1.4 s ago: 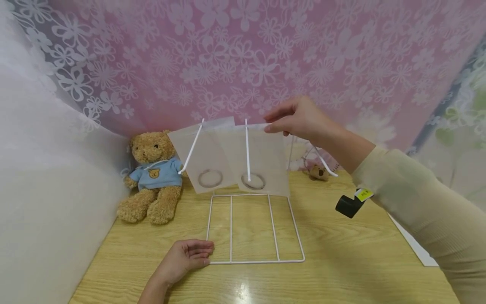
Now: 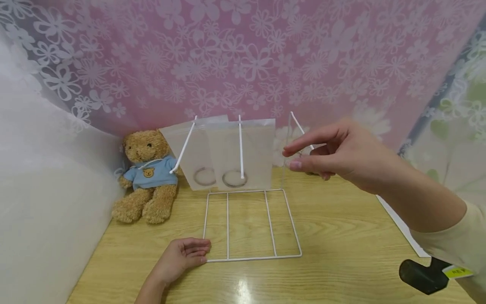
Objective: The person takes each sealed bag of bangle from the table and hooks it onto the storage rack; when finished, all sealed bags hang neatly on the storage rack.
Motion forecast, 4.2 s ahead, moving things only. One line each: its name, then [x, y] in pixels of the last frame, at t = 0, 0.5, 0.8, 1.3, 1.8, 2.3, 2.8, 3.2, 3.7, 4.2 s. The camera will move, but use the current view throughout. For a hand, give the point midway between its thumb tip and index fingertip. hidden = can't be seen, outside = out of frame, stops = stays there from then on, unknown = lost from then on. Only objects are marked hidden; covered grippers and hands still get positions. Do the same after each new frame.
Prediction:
sealed bag with pink bangle: [406, 233] [406, 233] [406, 233] [406, 233] [406, 233] [406, 233] [406, 233] [406, 233] [406, 233] [418, 210]
right hand: [294, 160] [320, 187] [330, 205] [332, 231] [336, 236] [351, 223] [371, 212] [386, 207] [405, 204] [414, 202]

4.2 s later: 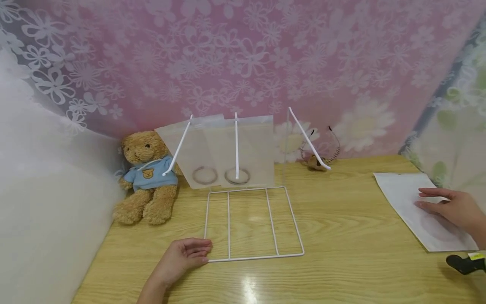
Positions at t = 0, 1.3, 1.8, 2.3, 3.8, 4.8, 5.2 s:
sealed bag with pink bangle: [421, 211] [422, 207] [424, 209] [427, 211] hidden [379, 198] [374, 196]
right hand: [420, 196] [439, 185] unknown

